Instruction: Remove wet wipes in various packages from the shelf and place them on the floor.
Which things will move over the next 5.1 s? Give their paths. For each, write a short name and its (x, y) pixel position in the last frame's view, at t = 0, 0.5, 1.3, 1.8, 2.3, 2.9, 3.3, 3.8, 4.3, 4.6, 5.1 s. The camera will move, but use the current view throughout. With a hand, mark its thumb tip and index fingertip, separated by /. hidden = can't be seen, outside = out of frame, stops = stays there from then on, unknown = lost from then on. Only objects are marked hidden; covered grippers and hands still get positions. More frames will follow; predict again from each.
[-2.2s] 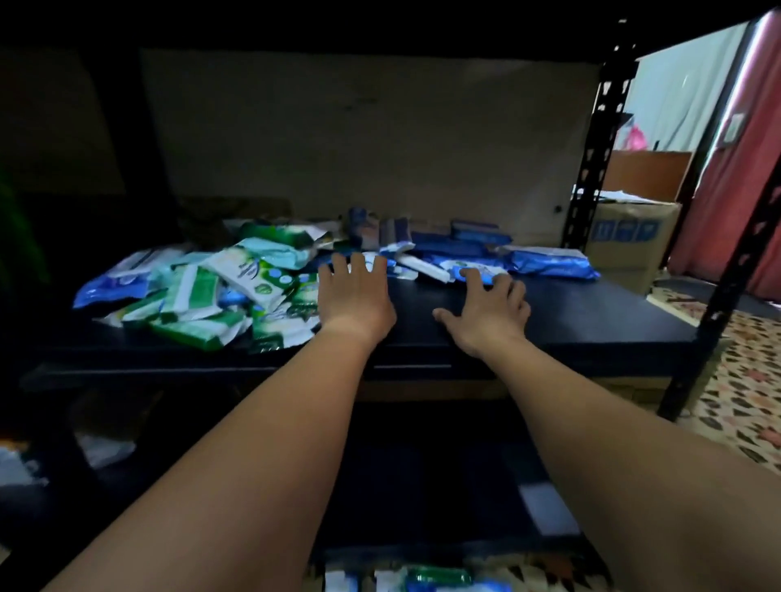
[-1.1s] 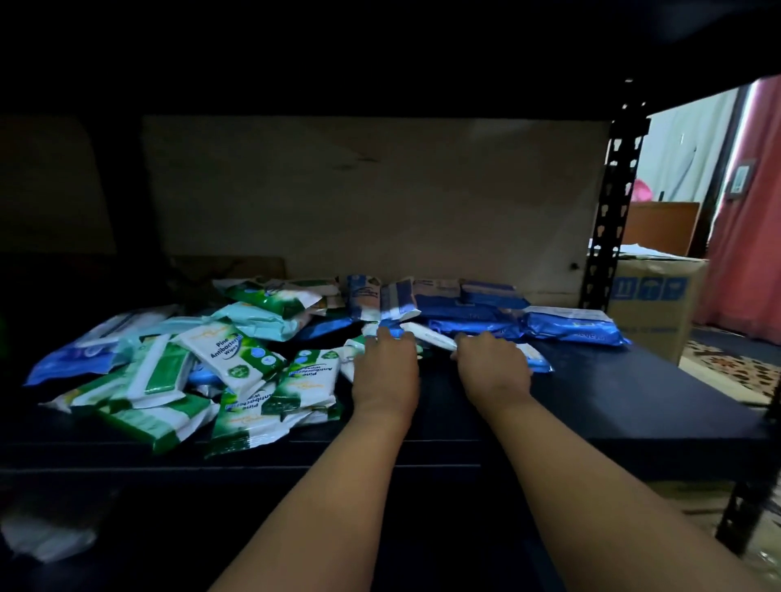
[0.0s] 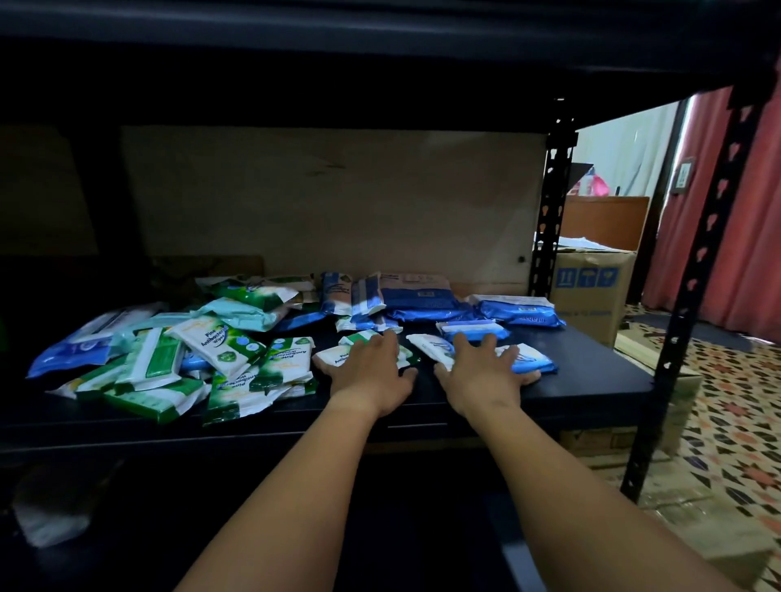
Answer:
bunch of green and white wipe packs: (360, 353) (375, 387) (305, 492) outside outside outside outside stops
bunch of small blue and white wipe packs: (480, 355) (484, 381) (459, 499) outside outside outside outside stops
left hand: (421, 364)/(399, 351) (386, 414)/(420, 381) (300, 558)/(342, 525) outside outside outside outside (375, 427)/(373, 418) (399, 319)/(366, 276) (383, 309)/(362, 294) (355, 311)/(353, 301)
right hand: (439, 360)/(460, 332) (468, 396)/(458, 361) (473, 559)/(449, 498) outside outside outside outside (400, 440)/(414, 438) (430, 331)/(451, 297) (414, 320)/(416, 278) (411, 314)/(398, 270)

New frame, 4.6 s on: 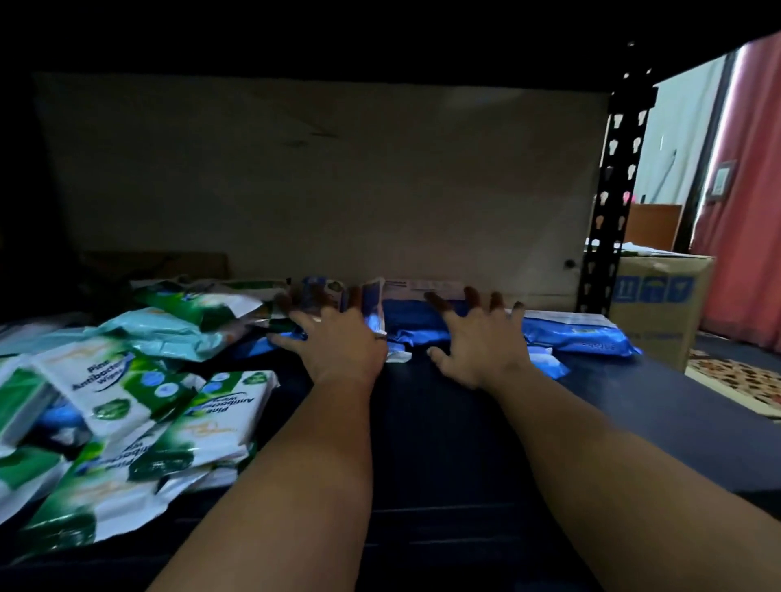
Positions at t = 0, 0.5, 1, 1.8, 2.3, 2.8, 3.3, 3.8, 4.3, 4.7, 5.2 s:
pair of small blue and white wipe packs: (343, 299) (343, 299) (337, 299) (353, 278) outside hidden hidden hidden hidden hidden hidden
large blue and white wipe pack: (425, 303) (425, 303) (425, 303) (480, 288) (605, 468) hidden hidden hidden hidden hidden hidden
left hand: (385, 326)/(355, 306) (346, 329)/(343, 316) (334, 327)/(335, 314) (351, 320)/(360, 260) (256, 558)/(277, 368) outside unknown
right hand: (427, 343)/(431, 284) (422, 335)/(405, 274) (400, 328)/(400, 287) (473, 326)/(460, 278) (545, 477)/(510, 412) outside unknown

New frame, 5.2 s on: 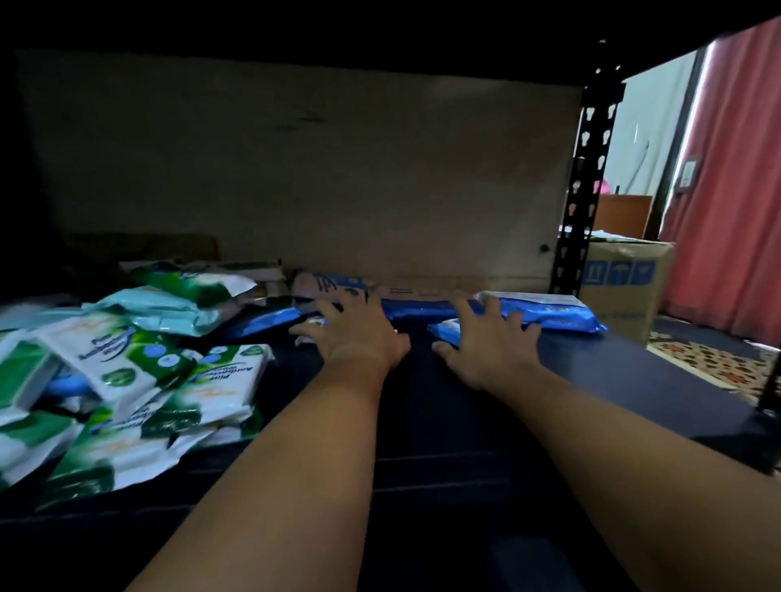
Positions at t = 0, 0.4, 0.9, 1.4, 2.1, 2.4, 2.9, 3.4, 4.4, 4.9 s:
bunch of small blue and white wipe packs: (348, 332) (348, 332) (338, 321) (338, 299) (339, 350) outside outside outside hidden hidden
large blue wipe pack with white top: (427, 304) (427, 304) (420, 306) (446, 293) (527, 342) (505, 542) outside outside outside outside
small blue wipe pack: (464, 334) (464, 334) (482, 336) hidden hidden hidden outside outside outside hidden
left hand: (406, 335)/(373, 294) (400, 326)/(355, 308) (388, 324)/(350, 314) (361, 315)/(345, 301) (340, 378)/(300, 386) outside outside outside outside outside
right hand: (433, 342)/(454, 298) (422, 324)/(437, 295) (442, 312)/(433, 300) (469, 300)/(453, 287) (627, 385)/(583, 332) outside/(603, 558) outside outside outside (45, 518)/(101, 391)

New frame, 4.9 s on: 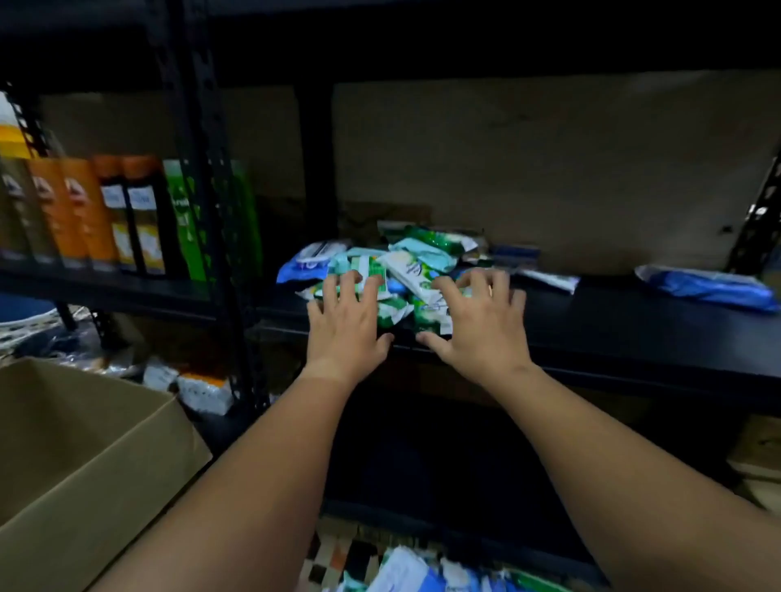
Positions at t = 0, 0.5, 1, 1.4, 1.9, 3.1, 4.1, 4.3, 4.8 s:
bunch of green and white wipe packs: (370, 289) (371, 291) (373, 279) (365, 272) (363, 298) outside hidden hidden hidden
bunch of green and white antibacterial wipe packs: (449, 308) (456, 296) (451, 279) (485, 263) (474, 285) outside hidden hidden hidden
left hand: (394, 336)/(374, 278) (398, 323)/(391, 276) (398, 282)/(390, 255) (393, 279)/(377, 255) (379, 345)/(380, 284) outside (370, 375)/(365, 373) (377, 308)/(371, 290) (390, 293)/(375, 266)
right hand: (421, 337)/(440, 286) (428, 330)/(427, 282) (450, 264)/(463, 255) (486, 247)/(500, 235) (492, 315)/(481, 276) outside/(301, 567) (444, 403)/(436, 371) (458, 323)/(462, 297) (431, 297)/(445, 266)

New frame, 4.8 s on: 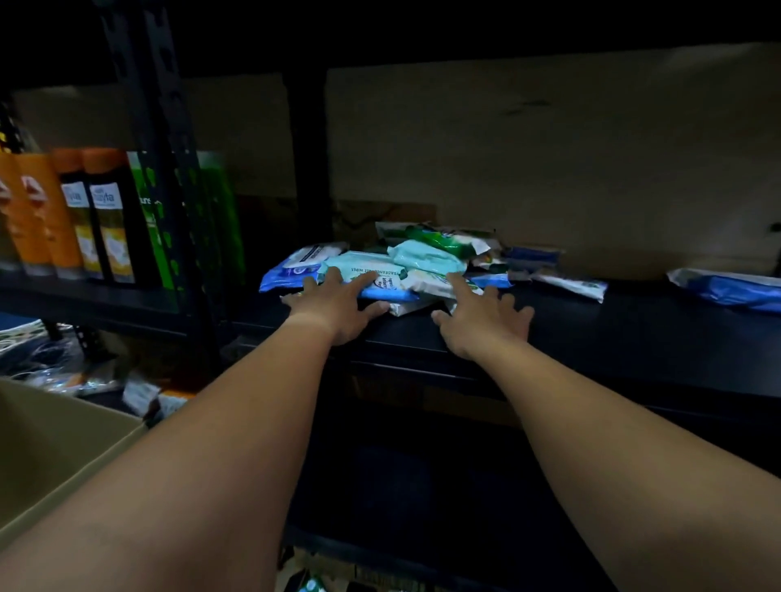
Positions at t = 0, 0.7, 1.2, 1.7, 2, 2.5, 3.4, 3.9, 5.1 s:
small light blue and white wipe pack: (381, 288) (368, 261) (326, 317) outside outside outside stops
white and green antibacterial wipe pack: (437, 284) (455, 260) (427, 300) (344, 550) outside outside stops
teal wipe pack with orange dot: (364, 266) (364, 266) (364, 266) (364, 266) (364, 266) (364, 266) (364, 266) (390, 276) (290, 346)
teal wipe pack and green wipe pack bunch: (434, 249) (434, 249) (434, 249) (434, 249) (434, 249) (434, 249) (434, 249) (426, 250) (438, 331)
left hand: (389, 304)/(372, 273) (347, 274)/(355, 240) (299, 365)/(297, 297) outside outside outside (331, 290)/(333, 251) (363, 275)/(383, 248) (236, 411)/(249, 336)
right hand: (437, 308)/(453, 271) (480, 274)/(477, 248) (446, 326)/(447, 286) (361, 587)/(369, 544) outside outside (410, 283)/(417, 238) (447, 286)/(432, 228) (516, 376)/(430, 325)

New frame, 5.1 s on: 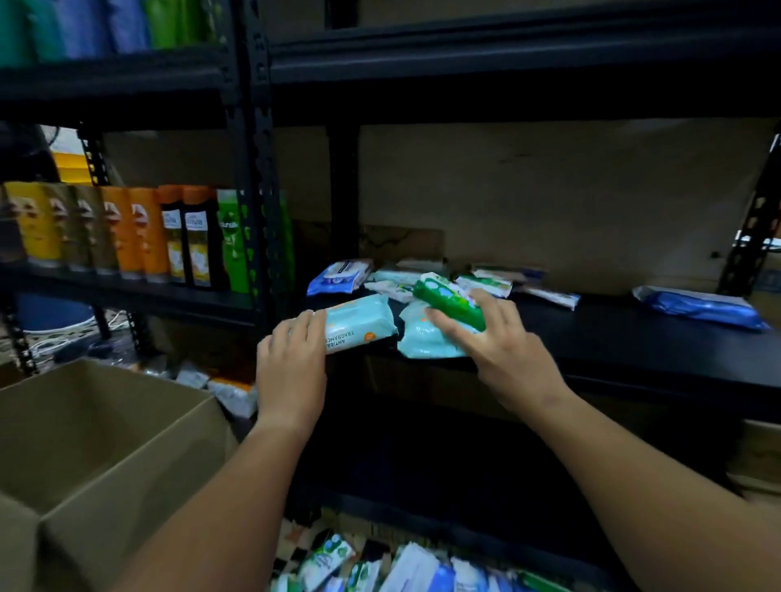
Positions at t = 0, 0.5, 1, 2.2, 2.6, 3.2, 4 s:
teal wipe pack with orange dot: (348, 325) (308, 496) (316, 586) hidden hidden hidden hidden
teal wipe pack and green wipe pack bunch: (443, 317) (392, 489) (408, 584) hidden hidden hidden hidden
small green and white wipe packs: (424, 302) (424, 302) (424, 302) (424, 302) (424, 302) (432, 277) (436, 255)
stack of white and green wipe packs: (486, 283) (486, 283) (486, 283) (486, 283) (486, 283) (483, 276) (502, 248)
left hand: (308, 369)/(318, 320) (271, 548)/(277, 489) outside (449, 299)/(429, 278) (470, 304)/(430, 280) (445, 288)/(419, 278) (450, 272)/(423, 254)
right hand: (492, 347)/(438, 313) (456, 532)/(392, 483) outside/(412, 579) (489, 304)/(508, 289) (476, 292)/(498, 264) (479, 285)/(487, 266) (502, 258)/(510, 237)

